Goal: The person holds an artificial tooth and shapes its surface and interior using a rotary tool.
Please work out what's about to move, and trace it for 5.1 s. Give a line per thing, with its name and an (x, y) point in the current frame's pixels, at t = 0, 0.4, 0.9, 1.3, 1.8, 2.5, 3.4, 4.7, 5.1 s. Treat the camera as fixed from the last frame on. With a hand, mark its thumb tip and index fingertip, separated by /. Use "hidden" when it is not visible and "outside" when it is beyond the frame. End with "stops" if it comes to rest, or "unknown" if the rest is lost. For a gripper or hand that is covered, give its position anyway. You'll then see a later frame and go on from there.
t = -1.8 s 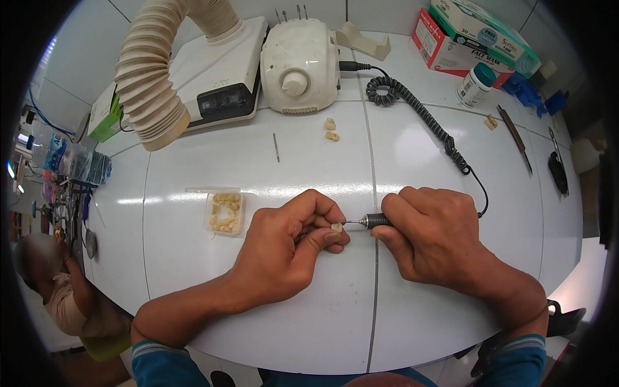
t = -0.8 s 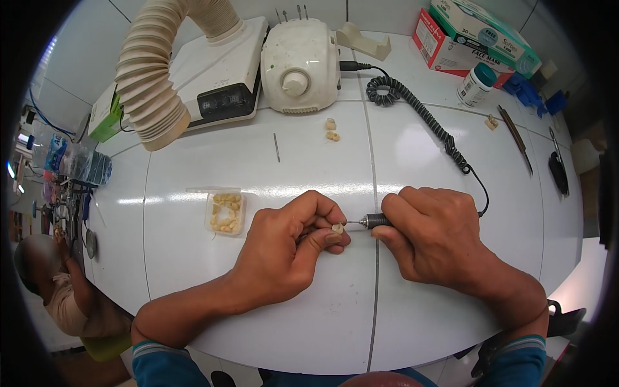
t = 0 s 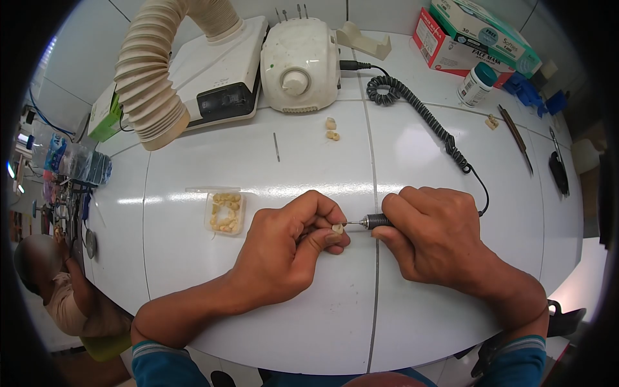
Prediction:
left hand: (328, 230)/(334, 223) (329, 230)/(333, 224) (329, 229)/(334, 223) (331, 231)/(334, 222) (330, 232)/(328, 214) (340, 236)/(339, 218) (335, 233)/(338, 219) stops

